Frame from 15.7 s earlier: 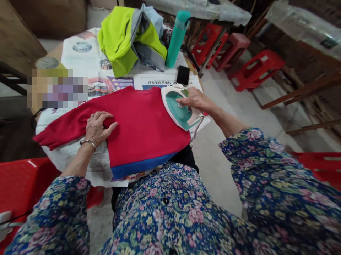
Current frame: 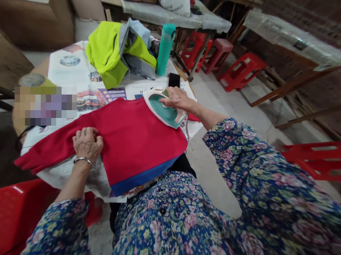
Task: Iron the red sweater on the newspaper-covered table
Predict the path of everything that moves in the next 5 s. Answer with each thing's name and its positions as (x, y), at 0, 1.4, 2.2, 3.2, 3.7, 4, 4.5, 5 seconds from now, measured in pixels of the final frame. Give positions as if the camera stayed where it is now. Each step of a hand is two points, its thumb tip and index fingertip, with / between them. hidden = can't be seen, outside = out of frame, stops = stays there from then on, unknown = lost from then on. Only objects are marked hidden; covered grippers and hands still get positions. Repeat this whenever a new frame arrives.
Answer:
teal and white iron: (164, 108) (152, 150) (168, 114) (155, 108) (155, 105) (153, 111) (153, 120) (142, 123)
left hand: (98, 136)/(98, 133) (98, 135)/(98, 132) (99, 136)/(99, 132) (98, 137)/(98, 135) (111, 139)/(115, 132) (105, 138)/(107, 131) stops
right hand: (160, 101)/(163, 98) (149, 153)/(151, 142) (166, 113)/(169, 106) (150, 106)/(154, 100) (147, 104)/(154, 99) (136, 105)/(147, 100) (141, 104)/(154, 109) (133, 108)/(141, 108)

